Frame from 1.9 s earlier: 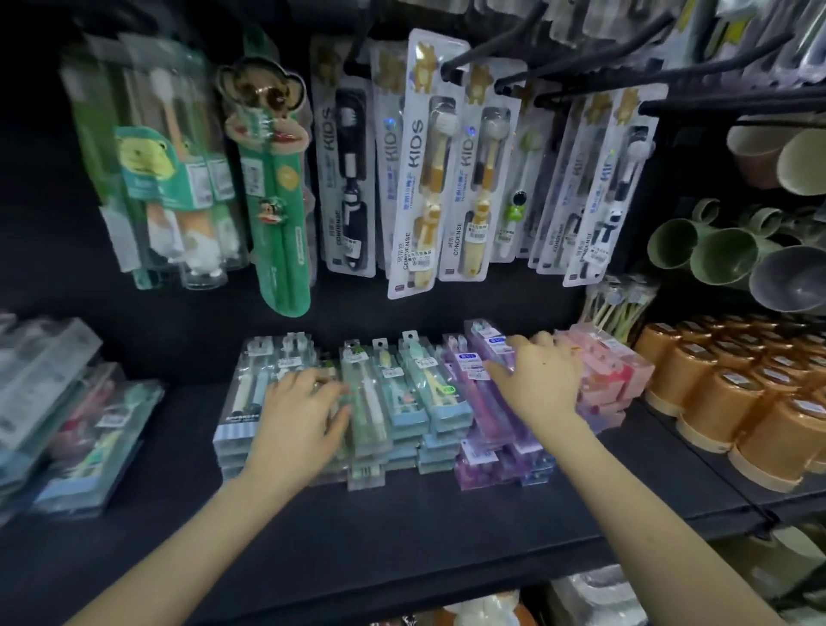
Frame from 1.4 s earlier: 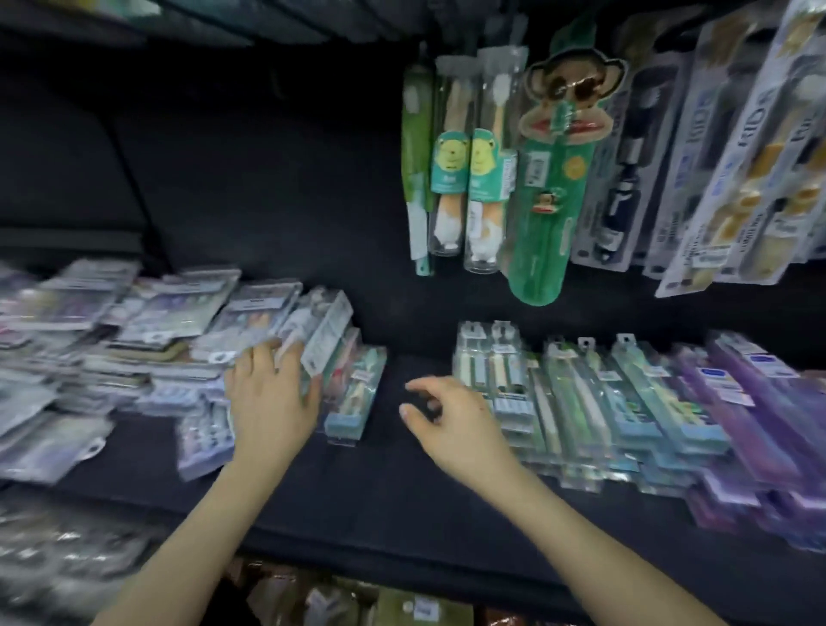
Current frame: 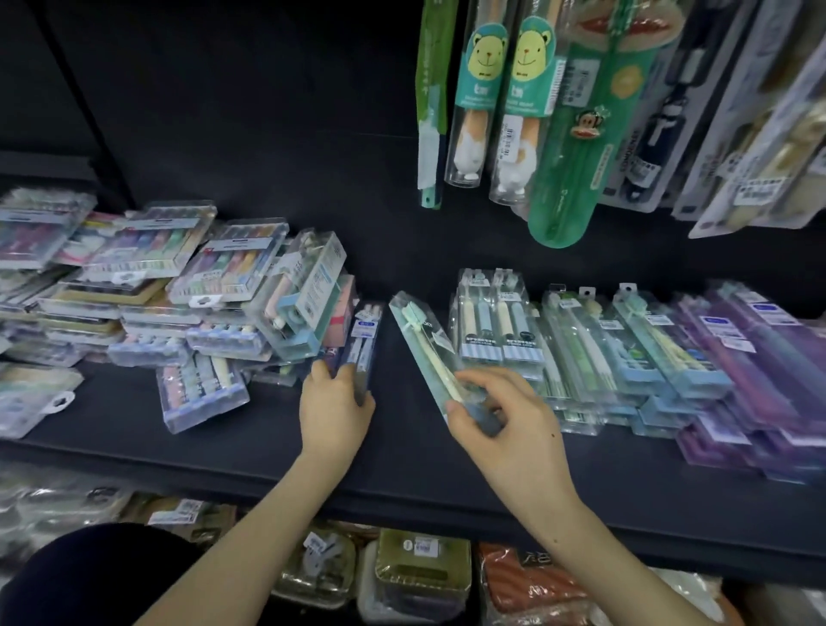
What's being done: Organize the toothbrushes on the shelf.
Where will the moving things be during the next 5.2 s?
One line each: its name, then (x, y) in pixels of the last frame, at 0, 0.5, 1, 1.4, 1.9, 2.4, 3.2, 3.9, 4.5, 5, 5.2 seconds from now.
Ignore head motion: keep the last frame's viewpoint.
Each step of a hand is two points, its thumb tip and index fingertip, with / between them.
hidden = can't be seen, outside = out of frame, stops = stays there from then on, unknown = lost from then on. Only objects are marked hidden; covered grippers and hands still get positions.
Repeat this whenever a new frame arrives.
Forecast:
teal toothbrush box: (439, 361) (499, 353) (633, 334) (621, 326) stops
blue toothbrush pack: (363, 346) (390, 338) (489, 298) (514, 297) (607, 320) (604, 357) (799, 387) outside outside stops
soft toothbrush three-pack (pink, white, black): (284, 281) (284, 281) (284, 281) (284, 281) (284, 281) (284, 281) (284, 281) (284, 281) (284, 281) (284, 281) (288, 265)
left hand: (362, 396)/(346, 381) (386, 362)/(362, 401) (472, 339)/(448, 342) (501, 328)/(473, 335) (607, 404)/(558, 356) (495, 341)/(479, 312) (712, 345)/(679, 314) outside (542, 323)/(525, 325) (295, 342)/(269, 307) (285, 330)/(273, 295)
right hand: (448, 404)/(448, 375) (534, 417)/(541, 374) (646, 371)/(657, 350) (628, 350)/(645, 351) (593, 337)/(587, 315) (626, 353)/(623, 344) outside outside (629, 333)/(618, 333) (324, 312)/(336, 309) (291, 290)/(306, 308)

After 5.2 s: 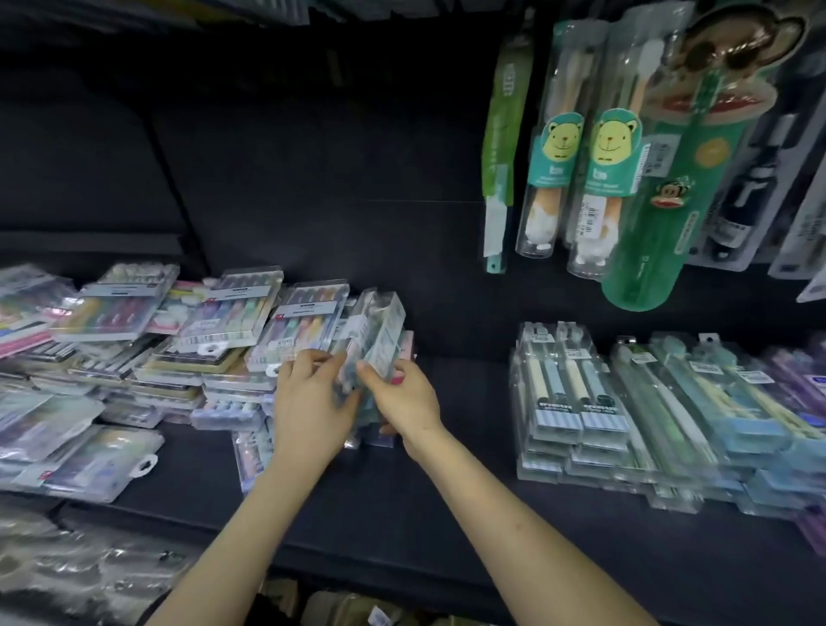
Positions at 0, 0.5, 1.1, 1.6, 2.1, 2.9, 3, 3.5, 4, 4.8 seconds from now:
teal toothbrush box: (382, 342) (429, 370) (496, 487) (485, 486) (698, 460) (787, 391) stops
soft toothbrush three-pack (pink, white, black): (354, 329) (360, 338) (391, 373) (421, 372) (539, 397) (656, 412) (633, 420) (611, 432) (456, 459) (468, 436)
pink toothbrush box: (405, 348) (405, 348) (405, 348) (405, 348) (405, 348) (405, 348) (405, 348) (461, 372) (364, 391) (447, 389)
left hand: (352, 395)/(340, 360) (350, 377)/(331, 376) (361, 383)/(356, 405) (381, 387)/(379, 406) (481, 408)/(484, 419) (638, 468)/(628, 476) (596, 452)/(585, 461) (479, 401)/(453, 391) (365, 394)/(358, 383) (424, 439)/(441, 397)
right hand: (359, 357)/(372, 372) (439, 403)/(436, 397) (545, 521)/(515, 517) (498, 529)/(496, 471) (745, 510)/(743, 467) (657, 428)/(678, 386) (650, 439)/(660, 387) (633, 452)/(636, 395) (467, 460)/(465, 430) (432, 417)/(438, 385)

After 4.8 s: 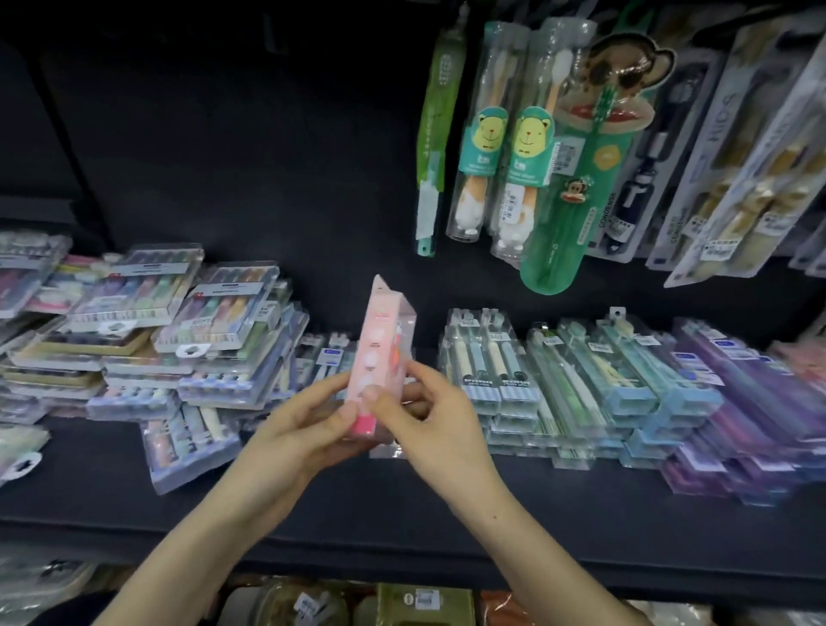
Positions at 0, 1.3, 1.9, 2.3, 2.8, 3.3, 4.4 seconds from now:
soft toothbrush three-pack (pink, white, black): (391, 445) (391, 445) (391, 445) (400, 385) (411, 395) stops
pink toothbrush box: (381, 359) outside outside stops
teal toothbrush box: (364, 386) (364, 386) (364, 386) (364, 386) (366, 425) (402, 462) (617, 356)
blue toothbrush pack: (329, 361) (329, 361) (329, 361) (329, 361) (335, 415) (328, 440) (565, 334)
left hand: (357, 409)/(375, 371) (730, 400)/(691, 366) (384, 409)/(363, 394) (365, 449)/(340, 427) (348, 450)/(330, 426) (347, 480)/(308, 465) (561, 367)/(533, 349)
right hand: (365, 389)/(372, 360) outside (480, 388)/(466, 377) (386, 425)/(380, 402) (333, 481)/(365, 454) (417, 514)/(412, 460) (628, 391)/(637, 382)

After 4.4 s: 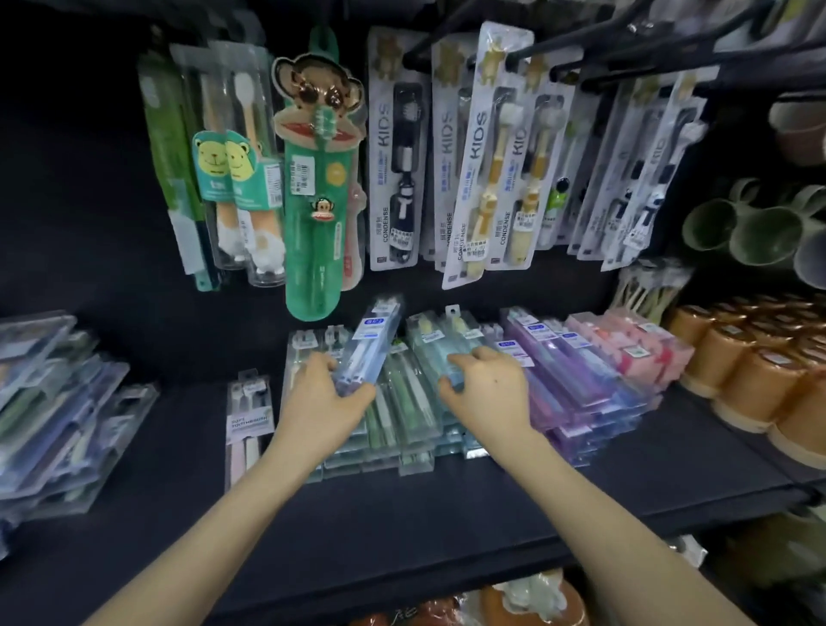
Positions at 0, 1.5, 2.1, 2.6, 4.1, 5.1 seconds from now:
blue toothbrush pack: (368, 346) (537, 374) (591, 336) (569, 349) (577, 345) hidden
left hand: (369, 379)/(344, 365) (491, 376)/(482, 361) (511, 386)/(507, 356) (509, 384)/(507, 356) (506, 386)/(508, 355) (32, 474)/(26, 455)
right hand: (448, 388)/(456, 377) (550, 427)/(570, 394) (602, 341)/(613, 332) (604, 355)/(587, 347) (585, 347)/(572, 340) (132, 456)/(145, 439)

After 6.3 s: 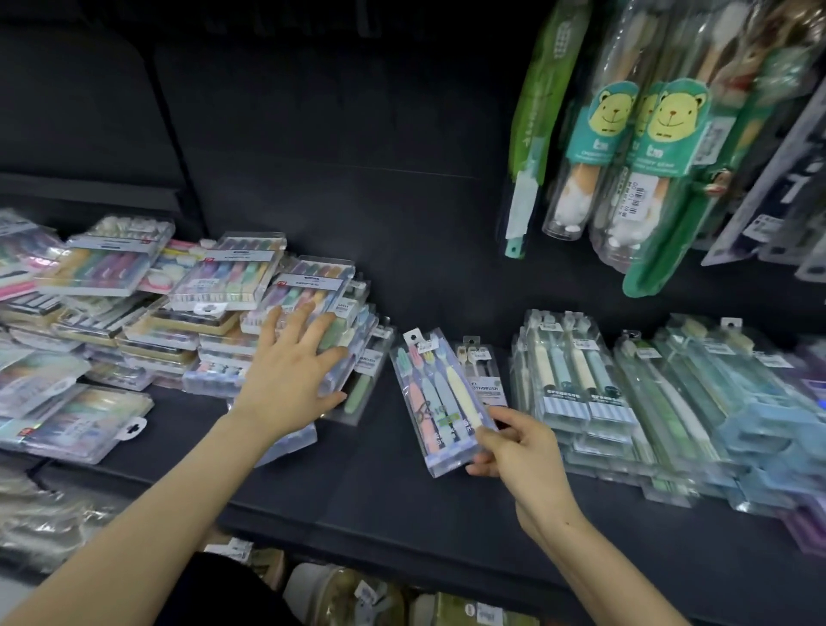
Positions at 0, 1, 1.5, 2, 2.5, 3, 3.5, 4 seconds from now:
pastel toothbrush four-pack: (441, 401) (423, 393) stops
soft toothbrush three-pack (white, black, green): (365, 372) (364, 368) (354, 455) (355, 493) (472, 375) stops
pastel toothbrush four-pack: hidden (328, 359) (328, 359) (328, 359) (328, 359) (328, 359) (323, 356) (325, 341)
pastel toothbrush four-pack: (287, 439) (271, 414) (260, 419) (247, 426) (233, 432) stops
left hand: (330, 409)/(326, 366) (315, 448)/(254, 405) (324, 404)/(325, 369) (323, 411)/(317, 392) (345, 409)/(337, 394) (277, 406)/(252, 390) (324, 347)/(309, 321) (300, 337)/(297, 315)
right hand: (478, 427)/(475, 405) (354, 410)/(353, 378) (356, 493)/(368, 498) (339, 533)/(359, 456) (458, 412)/(481, 411) (377, 377)/(393, 369) (313, 366)/(353, 352) (344, 366)/(366, 345)

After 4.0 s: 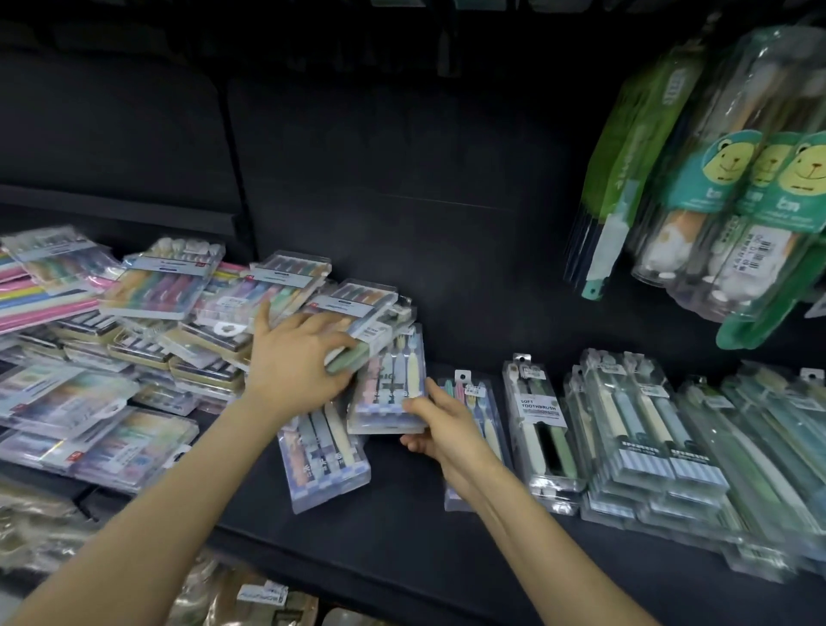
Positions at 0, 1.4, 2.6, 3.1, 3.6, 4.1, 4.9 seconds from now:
pastel toothbrush four-pack: (390, 378) (508, 452) (479, 430) (472, 439) stops
wide multicolour toothbrush pack: (385, 423) (414, 441) (346, 406) (447, 455) (406, 438) (410, 410) (413, 410)
pastel toothbrush four-pack: (323, 454) (323, 454) (323, 454) (324, 449) (317, 445) (292, 461) (289, 474)
left hand: (354, 369)/(351, 346) (388, 437)/(401, 435) (317, 393)/(334, 389) (344, 445)/(348, 451) (375, 455)/(310, 421) (340, 474)/(287, 431) (324, 420)/(337, 373)
right hand: (398, 402)/(416, 378) (540, 504)/(537, 452) (448, 457)/(459, 426) (465, 457)/(471, 405) (430, 445)/(427, 442) (403, 435)/(417, 420) (317, 463)/(321, 449)

